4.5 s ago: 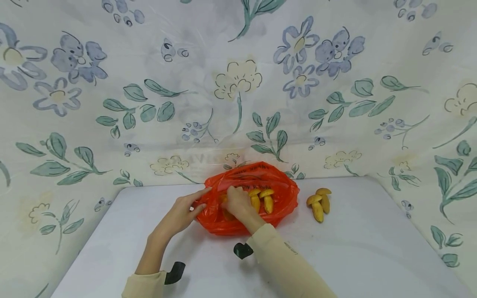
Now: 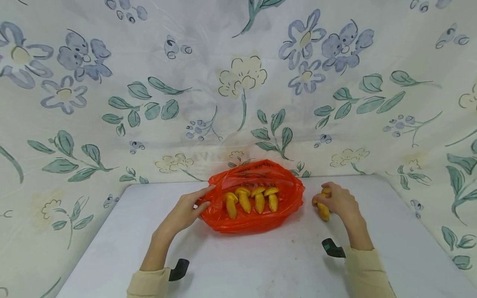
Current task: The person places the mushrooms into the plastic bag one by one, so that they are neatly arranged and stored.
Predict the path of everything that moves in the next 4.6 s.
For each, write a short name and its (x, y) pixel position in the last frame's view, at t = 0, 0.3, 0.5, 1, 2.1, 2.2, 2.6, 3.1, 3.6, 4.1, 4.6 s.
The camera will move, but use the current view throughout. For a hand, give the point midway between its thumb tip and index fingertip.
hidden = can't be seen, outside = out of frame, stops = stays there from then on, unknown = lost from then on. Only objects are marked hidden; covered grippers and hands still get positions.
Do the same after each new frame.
yellow mushroom: (322, 209) (323, 208) (322, 207) (319, 207) (316, 207) (316, 207) (316, 208) (317, 208) (317, 207) (318, 203) (319, 199)
right hand: (305, 193) (307, 194) (307, 197) (305, 199) (301, 202) (301, 202) (301, 203) (302, 202) (302, 201) (303, 196) (304, 193)

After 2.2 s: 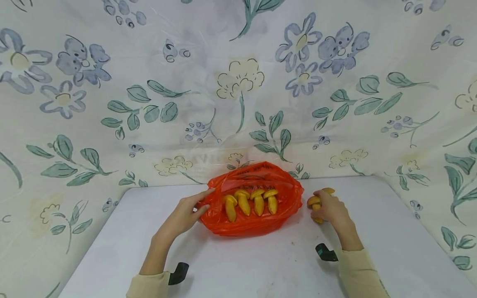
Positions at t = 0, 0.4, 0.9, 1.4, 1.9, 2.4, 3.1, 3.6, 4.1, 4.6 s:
yellow mushroom: (315, 209) (316, 209) (316, 209) (316, 208) (318, 204) (318, 201) (318, 196) (316, 193) (311, 193) (303, 189)
right hand: (300, 204) (301, 204) (301, 204) (302, 202) (302, 198) (303, 195) (304, 191) (300, 187) (295, 187) (289, 184)

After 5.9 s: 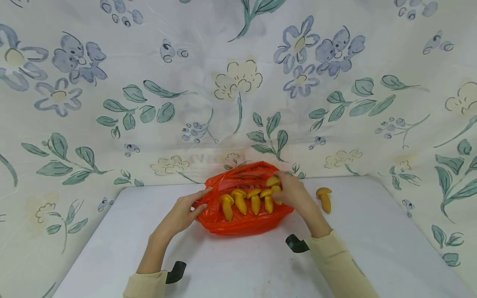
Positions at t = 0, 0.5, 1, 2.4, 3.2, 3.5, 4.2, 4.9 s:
yellow mushroom: (275, 189) (264, 194) (252, 198) (248, 202) stops
right hand: (260, 184) (248, 187) (237, 191) (235, 193) (240, 192) (244, 193) (260, 195) (278, 195)

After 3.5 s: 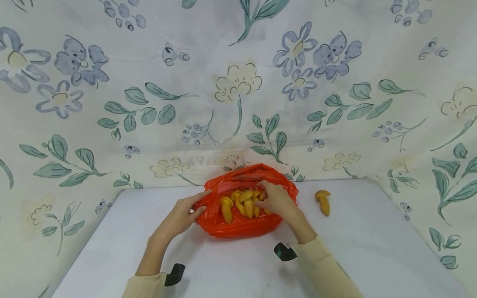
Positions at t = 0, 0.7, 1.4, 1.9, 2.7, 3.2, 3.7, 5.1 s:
right hand: (243, 194) (259, 196) (277, 196) (287, 193) (304, 194) (310, 194) (311, 196) (311, 199)

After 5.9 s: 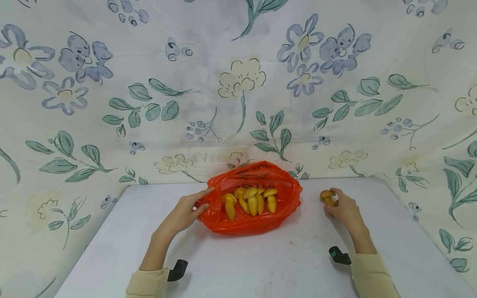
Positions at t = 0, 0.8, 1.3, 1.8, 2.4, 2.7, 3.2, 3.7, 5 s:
yellow mushroom with brownish cap: (329, 200) (329, 198) (328, 195) (324, 192) (320, 188) (318, 184) (312, 177) (297, 176) (269, 187)
right hand: (315, 198) (316, 197) (314, 194) (310, 191) (306, 187) (304, 183) (297, 175) (283, 174) (254, 184)

